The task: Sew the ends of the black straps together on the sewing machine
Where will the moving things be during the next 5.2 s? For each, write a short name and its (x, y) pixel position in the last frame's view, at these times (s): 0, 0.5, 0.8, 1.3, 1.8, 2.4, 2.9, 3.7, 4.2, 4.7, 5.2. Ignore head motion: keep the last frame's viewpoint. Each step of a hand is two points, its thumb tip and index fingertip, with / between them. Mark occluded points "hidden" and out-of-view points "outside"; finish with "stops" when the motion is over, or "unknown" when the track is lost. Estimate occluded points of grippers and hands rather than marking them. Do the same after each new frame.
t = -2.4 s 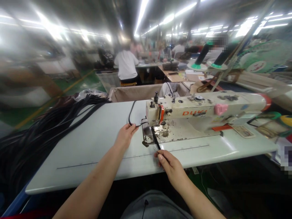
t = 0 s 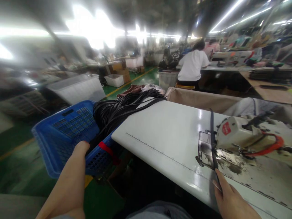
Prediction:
black strap: (214, 146) (215, 152) (216, 159) (218, 171) (217, 171) (214, 153) (215, 140) (218, 128) (216, 127) (202, 123) (195, 127)
small metal thread snips: (217, 186) (217, 187) (214, 187) (215, 189) (238, 200) (238, 199) (239, 201) (239, 203) (242, 207) stops
right hand: (216, 181)/(216, 169) (216, 183)/(216, 171) (217, 185)/(216, 171) (216, 185)/(218, 174) (228, 188)/(223, 186) (228, 188)/(224, 188) (230, 190)/(223, 188) (231, 192)/(223, 188) (234, 197)/(225, 191) (234, 199)/(225, 191) (235, 199)/(225, 191)

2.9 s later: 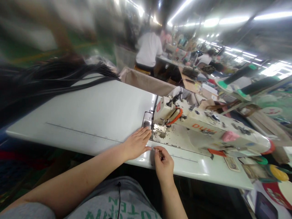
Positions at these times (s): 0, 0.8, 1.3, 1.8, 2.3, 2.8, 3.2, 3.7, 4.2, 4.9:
black strap: (153, 116) (156, 106) (156, 105) (146, 102) (139, 106) (140, 110) (136, 121) (130, 126) (129, 127) (140, 147)
small metal thread snips: (160, 154) (160, 155) (161, 157) (160, 159) (160, 158) (160, 158) (162, 159) (198, 190) outside (210, 216)
left hand: (151, 147)/(151, 133) (151, 137)/(152, 128) (151, 121)/(154, 120) (150, 123)/(150, 122) (147, 126)/(147, 127) (148, 134)/(148, 134) (148, 140)/(151, 134) (149, 145)/(150, 140) (148, 148)/(148, 139) (143, 141)/(145, 136)
right hand: (156, 150)/(154, 149) (157, 150)/(153, 149) (158, 153)/(154, 150) (158, 154)/(154, 151) (158, 154)/(154, 151) (158, 154)/(154, 151) (158, 154)/(154, 153) (200, 182)/(187, 179) outside (210, 205)/(208, 205)

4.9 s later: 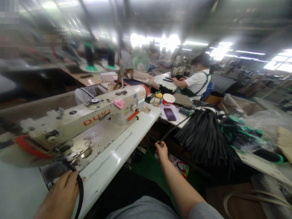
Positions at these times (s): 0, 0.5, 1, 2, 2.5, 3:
black strap: (81, 189) (81, 189) (82, 189) (69, 167) (68, 166) (62, 163)
black strap: (173, 128) (170, 133) (148, 140) (129, 149) (116, 152) (109, 158)
small metal thread snips: (161, 144) (163, 142) (156, 140) (133, 154) (128, 155) (120, 161)
right hand: (157, 140)/(157, 141) (158, 137)/(158, 141) (151, 136)/(151, 140) (125, 159)/(126, 154) (118, 161)/(120, 152) (107, 168)/(114, 157)

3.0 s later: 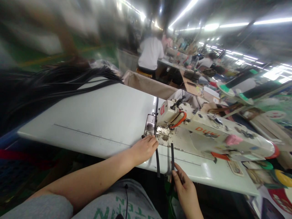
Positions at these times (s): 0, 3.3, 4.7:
black strap: (156, 131) hidden (124, 114)
black strap: (173, 161) (156, 137) (157, 141)
small metal thread snips: (179, 177) (158, 148) (137, 137)
right hand: (172, 169)/(172, 163) (156, 146)/(156, 139) (139, 132)/(133, 140)

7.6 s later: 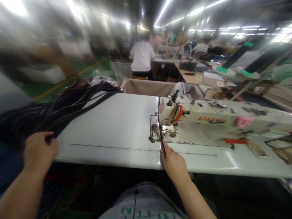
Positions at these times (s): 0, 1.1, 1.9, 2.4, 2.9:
black strap: (161, 133) (158, 127) (159, 118) (159, 106) (160, 105)
small metal thread snips: (163, 153) (173, 154) (174, 156) (173, 156) (176, 159)
right hand: (164, 151)/(163, 141) (167, 150)/(166, 149) (168, 151)/(166, 152) (169, 151)/(166, 153) (171, 153)/(169, 156)

